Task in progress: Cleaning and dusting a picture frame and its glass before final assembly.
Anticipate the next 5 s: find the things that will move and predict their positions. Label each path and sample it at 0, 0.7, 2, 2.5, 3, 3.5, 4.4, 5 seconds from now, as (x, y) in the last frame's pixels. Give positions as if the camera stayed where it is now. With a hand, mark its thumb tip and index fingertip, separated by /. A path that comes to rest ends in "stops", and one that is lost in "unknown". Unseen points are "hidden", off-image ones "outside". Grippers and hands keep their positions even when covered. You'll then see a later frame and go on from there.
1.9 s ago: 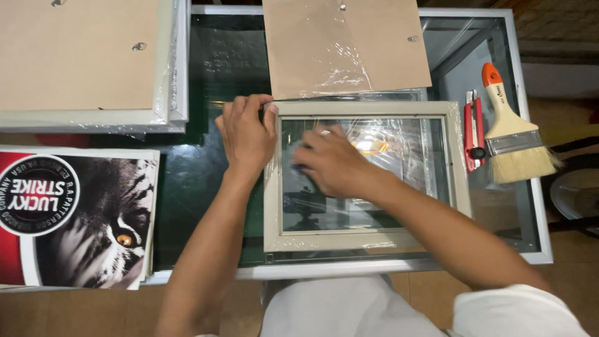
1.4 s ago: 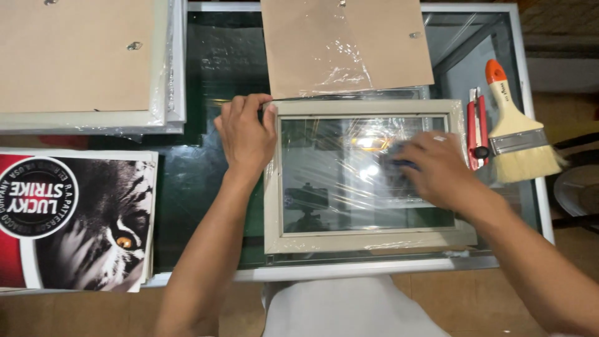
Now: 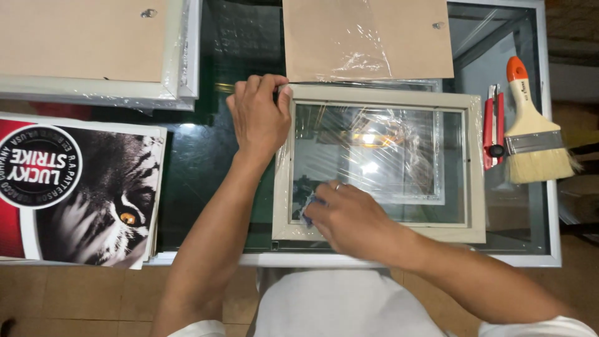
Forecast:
blue denim cloth: (311, 205) (376, 120) (296, 198) (453, 201) (298, 172) (443, 179) (449, 172) (322, 150)
right hand: (317, 219)/(315, 215) (377, 128)/(379, 120) (310, 197)/(296, 194) (457, 209)/(455, 204) (307, 176)/(303, 171) (453, 187)/(442, 178) (448, 183)/(449, 176) (326, 154)/(324, 148)

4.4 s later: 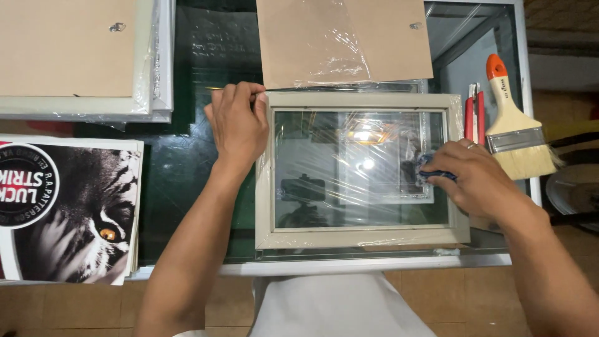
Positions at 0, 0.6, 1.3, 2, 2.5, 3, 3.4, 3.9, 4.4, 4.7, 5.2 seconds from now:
blue denim cloth: (431, 169) (301, 155) (281, 133) (315, 128) (290, 208) (349, 118) (435, 125) (366, 196) (390, 192) (391, 178) (374, 170)
right hand: (430, 181)/(431, 174) (306, 159)/(303, 153) (284, 139)/(287, 127) (315, 132)/(317, 123) (293, 219)/(290, 217) (352, 121)/(352, 119) (436, 129)/(436, 126) (373, 213)/(363, 202) (397, 202)/(388, 196) (401, 189)/(390, 182) (378, 178)/(370, 172)

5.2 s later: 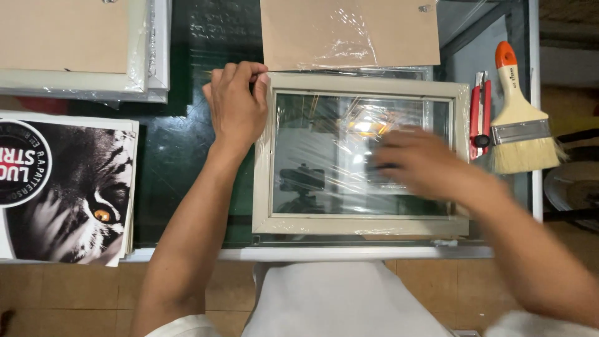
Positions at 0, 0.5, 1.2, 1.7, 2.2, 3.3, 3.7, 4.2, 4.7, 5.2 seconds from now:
blue denim cloth: (379, 160) (286, 145) (318, 130) (439, 140) (284, 122) (429, 120) (277, 118) (372, 130) (415, 151) (277, 164)
right hand: (383, 169)/(375, 162) (290, 151)/(288, 150) (336, 138)/(329, 134) (452, 149)/(446, 141) (292, 133)/(294, 128) (436, 122)/(434, 118) (289, 118)/(283, 112) (382, 136)/(377, 135) (424, 156)/(416, 151) (281, 156)/(274, 155)

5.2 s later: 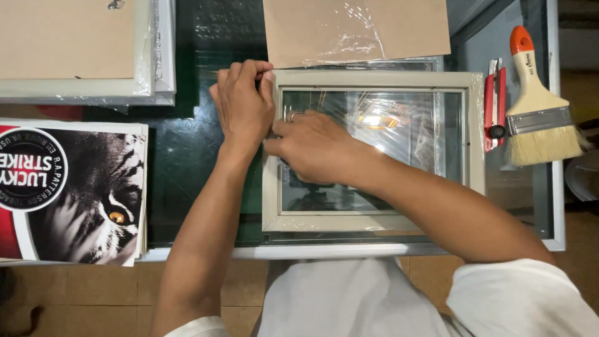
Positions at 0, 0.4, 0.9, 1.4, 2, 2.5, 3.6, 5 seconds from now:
blue denim cloth: (284, 161) (445, 172) (288, 177) (382, 177) (438, 195) (298, 175) (398, 134) (284, 159)
right hand: (287, 153)/(280, 152) (458, 181)/(454, 177) (305, 179)/(288, 175) (402, 199)/(381, 193) (454, 205)/(446, 202) (314, 185)/(312, 181) (405, 131)/(403, 124) (287, 160)/(288, 163)

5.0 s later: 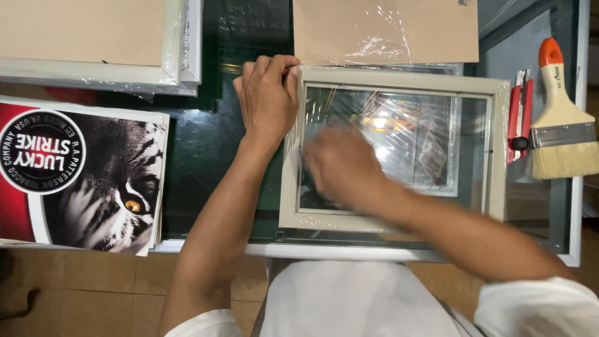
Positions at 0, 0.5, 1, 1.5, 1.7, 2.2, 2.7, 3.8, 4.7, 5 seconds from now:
blue denim cloth: (310, 157) (314, 193) (343, 101) (420, 104) (438, 104) (484, 104) (331, 97) hidden hidden (461, 204)
right hand: (313, 158)/(313, 162) (321, 203)/(319, 198) (349, 107)/(350, 102) (434, 107)/(433, 103) (314, 107)/(318, 94) (487, 108)/(485, 106) (340, 113)/(338, 101) (485, 145)/(490, 146) (489, 103)/(498, 99) (480, 221)/(473, 206)

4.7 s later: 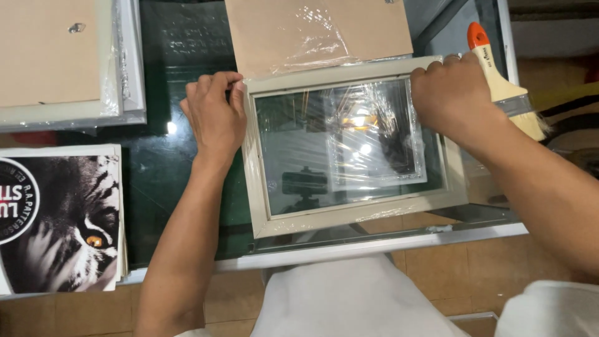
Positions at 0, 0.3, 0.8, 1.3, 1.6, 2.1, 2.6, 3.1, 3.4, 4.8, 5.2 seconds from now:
blue denim cloth: hidden (419, 186) (398, 189) (377, 191) (261, 198) (433, 189) (275, 186) (365, 175) (268, 196) outside outside
right hand: (425, 87)/(432, 83) (437, 199)/(430, 186) (426, 92)/(421, 82) (384, 200)/(377, 199) (269, 209)/(265, 207) (438, 195)/(435, 194) (301, 197)/(290, 199) (373, 191)/(369, 188) (285, 197)/(279, 203) outside (484, 87)/(499, 81)

